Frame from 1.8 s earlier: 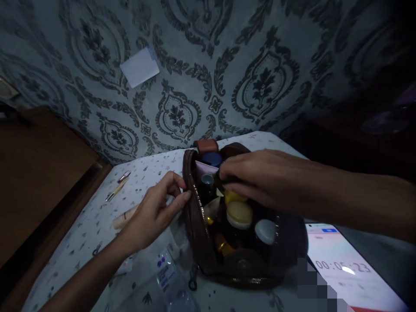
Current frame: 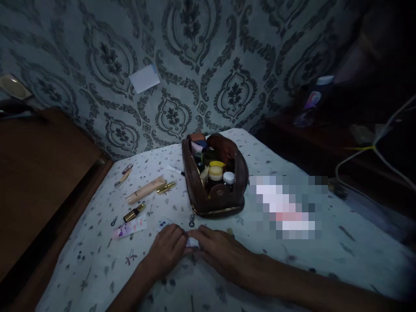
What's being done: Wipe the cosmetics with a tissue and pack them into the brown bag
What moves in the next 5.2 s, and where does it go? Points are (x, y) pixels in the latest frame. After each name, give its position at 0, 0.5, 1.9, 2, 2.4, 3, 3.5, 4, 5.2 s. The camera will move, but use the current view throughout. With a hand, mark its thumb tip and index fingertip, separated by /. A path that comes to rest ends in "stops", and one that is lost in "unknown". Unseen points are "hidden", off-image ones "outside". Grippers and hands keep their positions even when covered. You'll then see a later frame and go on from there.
translucent spout pouch with white cap: (190, 241) (219, 233) (215, 150) (208, 154) (199, 162) (198, 156) (199, 160) (197, 158) (195, 156)
left hand: (191, 244)/(187, 244) (201, 242)/(201, 245) (195, 168)/(196, 163) (195, 168)/(196, 163) (193, 168)/(195, 166) (192, 166)/(199, 154) (194, 165)/(203, 161) (191, 164)/(196, 156) (126, 202)/(130, 202)
right hand: (200, 254)/(189, 244) (228, 241)/(222, 232) (212, 146)/(214, 140) (205, 154)/(204, 152) (202, 167)/(199, 164) (200, 163)/(202, 162) (205, 166)/(199, 155) (203, 160)/(197, 163) (184, 205)/(175, 205)

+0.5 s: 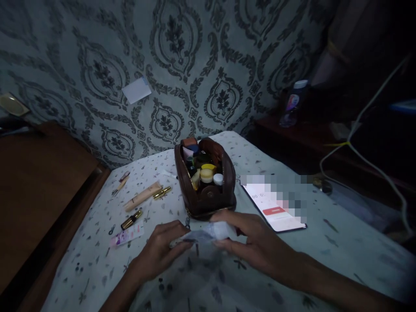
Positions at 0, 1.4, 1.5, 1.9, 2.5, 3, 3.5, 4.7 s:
translucent spout pouch with white cap: (208, 232) (202, 154) (196, 158) (190, 166) (189, 160) (190, 164) (188, 163) (186, 161)
left hand: (192, 242)/(192, 245) (184, 172)/(186, 168) (184, 172)/(186, 168) (183, 172)/(185, 170) (183, 171)/(188, 159) (184, 170)/(193, 165) (181, 169)/(186, 161) (123, 209)/(127, 209)
right hand: (214, 238)/(210, 231) (198, 151)/(200, 146) (193, 158)/(192, 157) (192, 170)/(190, 168) (190, 167)/(192, 166) (195, 170)/(189, 160) (193, 164)/(188, 167) (174, 208)/(167, 208)

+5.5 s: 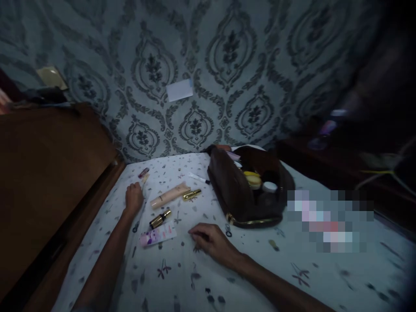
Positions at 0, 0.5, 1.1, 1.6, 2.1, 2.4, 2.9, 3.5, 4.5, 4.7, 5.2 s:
makeup brush with beige handle: (144, 181) (160, 195) (199, 228) (198, 223) (185, 209) (189, 224) (195, 247) (302, 187) (241, 153) (239, 152) hidden
white tissue: hidden (170, 214) (183, 253) (195, 238) (197, 232) (208, 231) (191, 210) (207, 228) (219, 235) stops
left hand: (141, 191)/(141, 188) (169, 215)/(169, 205) (184, 253)/(181, 231) (201, 237)/(193, 220) (201, 221)/(189, 207) (213, 221)/(199, 214) (197, 202)/(185, 201) (209, 216)/(201, 213) (221, 224)/(211, 220) (221, 226)/(212, 222) (223, 224)/(221, 226)
right hand: (194, 237)/(188, 237) (210, 217)/(199, 210) (223, 221)/(214, 220) (215, 238)/(205, 223) (204, 263)/(197, 233) (202, 260)/(199, 229) (198, 277)/(195, 261) (311, 188)/(295, 190) (248, 145)/(245, 147) (248, 148)/(242, 149) (253, 157)/(246, 159)

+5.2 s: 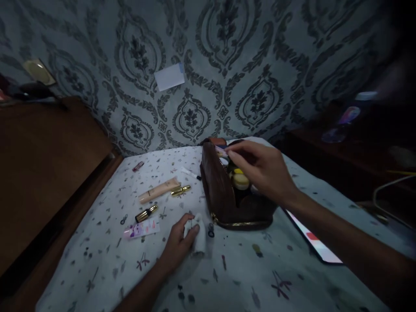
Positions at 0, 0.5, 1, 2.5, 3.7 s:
slim white tube with black cap: (191, 173) (194, 177) (194, 170) (182, 234) (184, 232)
white tissue: (197, 234) hidden hidden (166, 229) (173, 250)
left hand: (198, 224)/(199, 224) (191, 180)/(198, 175) (192, 176)/(196, 173) (169, 223)/(171, 220) (171, 253)/(176, 244)
right hand: (228, 155)/(223, 156) (192, 253)/(185, 255) (199, 239)/(193, 238) (187, 238)/(186, 231) (188, 230)/(193, 225)

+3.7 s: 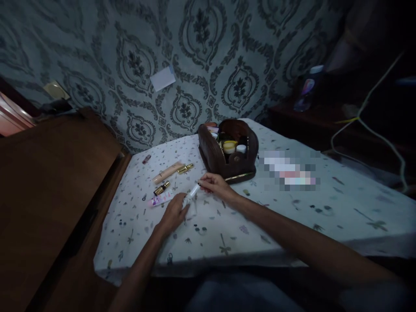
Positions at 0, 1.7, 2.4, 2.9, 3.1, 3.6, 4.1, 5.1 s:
slim white tube with black cap: (194, 190) (193, 181) (192, 186) (191, 184) (190, 185) (190, 185) (189, 183) (199, 185)
white tissue: (188, 203) (179, 190) (183, 196) stops
left hand: (188, 205)/(190, 199) (182, 184)/(182, 178) (182, 184)/(182, 195) (183, 186)/(184, 182) (182, 185)/(183, 190) (182, 185)/(184, 188) (184, 186)/(187, 189) (184, 182)/(184, 184)
right hand: (197, 182)/(200, 183) (194, 186)/(197, 192) (194, 190)/(193, 192) (195, 188)/(192, 188) (194, 189)/(192, 188) (194, 189)/(192, 189) (195, 186)/(197, 196) (202, 199)/(201, 198)

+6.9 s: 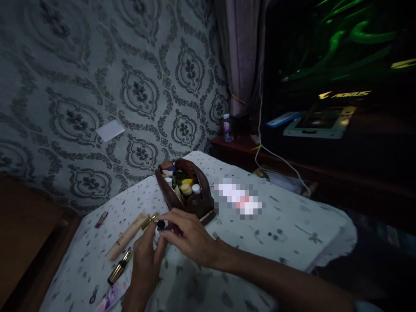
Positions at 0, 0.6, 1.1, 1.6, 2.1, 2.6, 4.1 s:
slim white tube with black cap: (166, 226) (175, 151) (173, 147) (182, 166) (184, 170) (185, 171) (178, 173)
white tissue: (158, 243) (158, 167) (148, 186) (150, 254) (155, 269) (153, 270) (153, 265)
left hand: (163, 231)/(164, 224) (168, 153)/(167, 166) (156, 160)/(155, 176) (150, 231)/(151, 249) (157, 240)/(158, 259) (153, 240)/(156, 258) (153, 250)/(157, 263)
right hand: (161, 233)/(155, 223) (181, 144)/(184, 145) (181, 138)/(183, 138) (188, 167)/(188, 167) (185, 167)/(188, 169) (186, 172)/(186, 169) (185, 173)/(189, 172)

